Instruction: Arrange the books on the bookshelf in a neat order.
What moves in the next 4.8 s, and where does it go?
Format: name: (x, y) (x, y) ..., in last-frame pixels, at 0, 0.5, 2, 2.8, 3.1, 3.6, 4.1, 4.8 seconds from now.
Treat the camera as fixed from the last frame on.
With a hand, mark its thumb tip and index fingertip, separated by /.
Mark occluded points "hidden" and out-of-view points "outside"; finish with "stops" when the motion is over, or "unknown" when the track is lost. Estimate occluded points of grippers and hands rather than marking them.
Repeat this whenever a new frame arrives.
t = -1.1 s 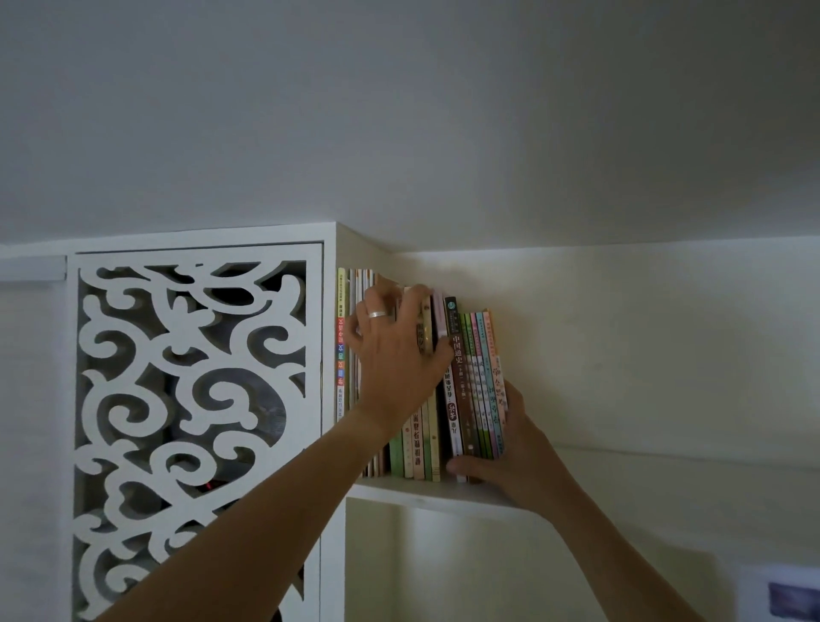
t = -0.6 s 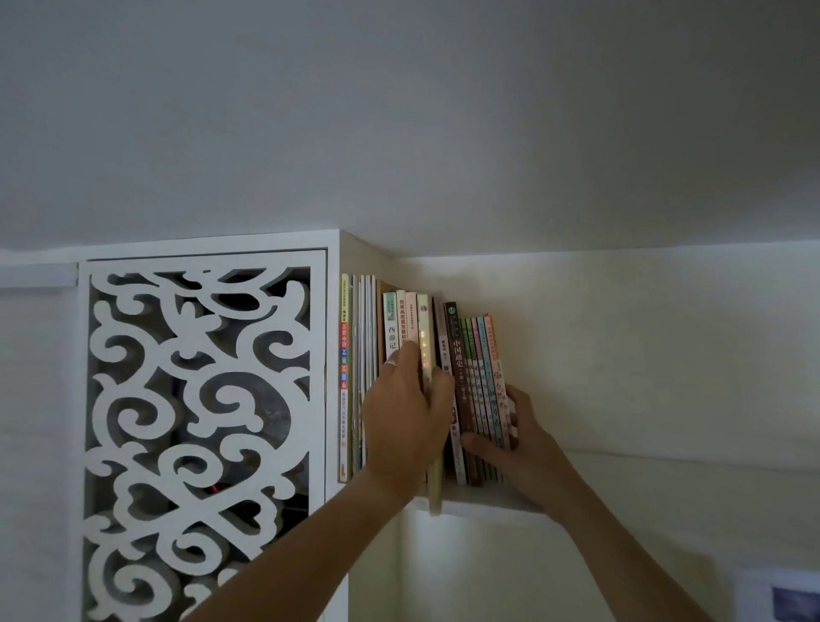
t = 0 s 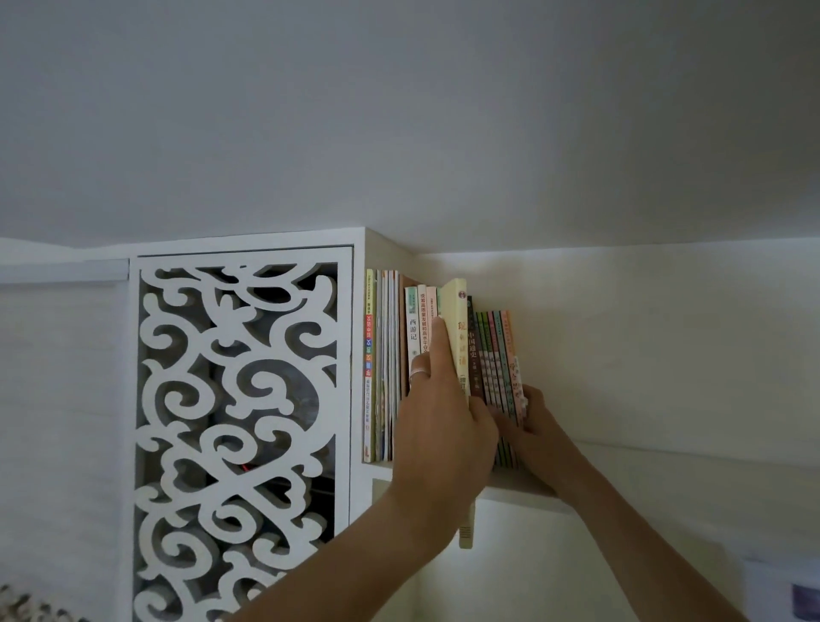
pale yellow book: (461, 398) (491, 410) (481, 375) stops
bunch of thin colorful books: (498, 382) (552, 375) (496, 381) (499, 380) (498, 380) (505, 380) (513, 379) (506, 380)
thin white booklet: (391, 363) (391, 363) (391, 363) (391, 363) (391, 363) (409, 356) (420, 358) (397, 332)
left hand: (458, 387)/(433, 305) (490, 404)/(474, 313) (445, 390)/(389, 343) (423, 402)/(401, 349) (432, 407)/(404, 356) (438, 379)/(414, 348) (425, 368)/(420, 359) (388, 351)/(389, 356)
right hand: (486, 407)/(506, 385) (513, 414)/(566, 388) (461, 457)/(499, 377) (457, 461)/(500, 377) (457, 459)/(498, 376) (455, 457)/(503, 379) (464, 453)/(507, 381) (464, 453)/(503, 380)

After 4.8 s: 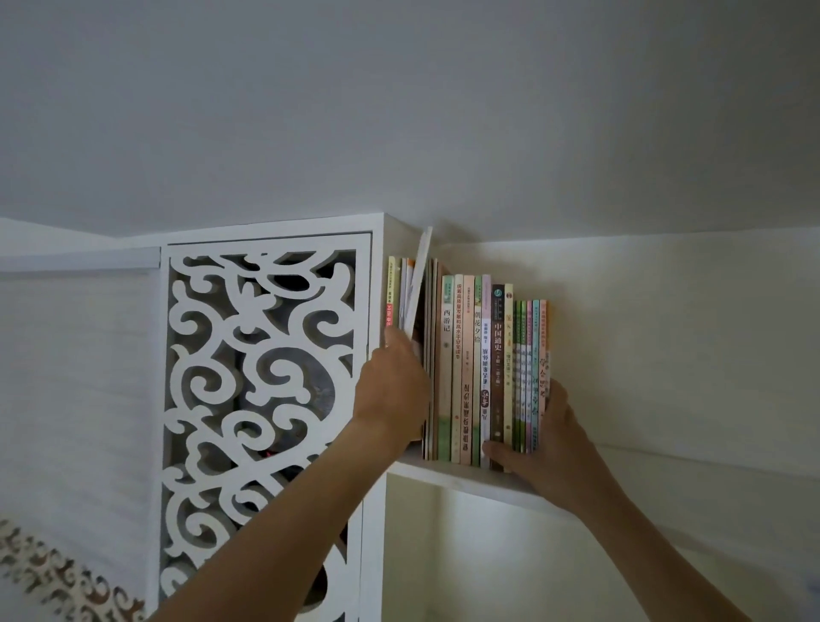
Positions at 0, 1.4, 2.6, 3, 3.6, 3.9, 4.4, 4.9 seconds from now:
thin white booklet: (413, 321) (427, 363) (400, 355) (407, 351) stops
left hand: (405, 342)/(405, 347) (451, 413)/(428, 375) (398, 321)/(392, 319) (425, 357)/(394, 315) (434, 371)/(418, 325) (451, 385)/(413, 330) stops
right hand: (483, 452)/(527, 376) (481, 452)/(527, 378) (483, 451)/(527, 383) (483, 448)/(526, 379) (473, 462)/(515, 375) (470, 461)/(517, 372) (487, 457)/(545, 370) (499, 468)/(530, 364)

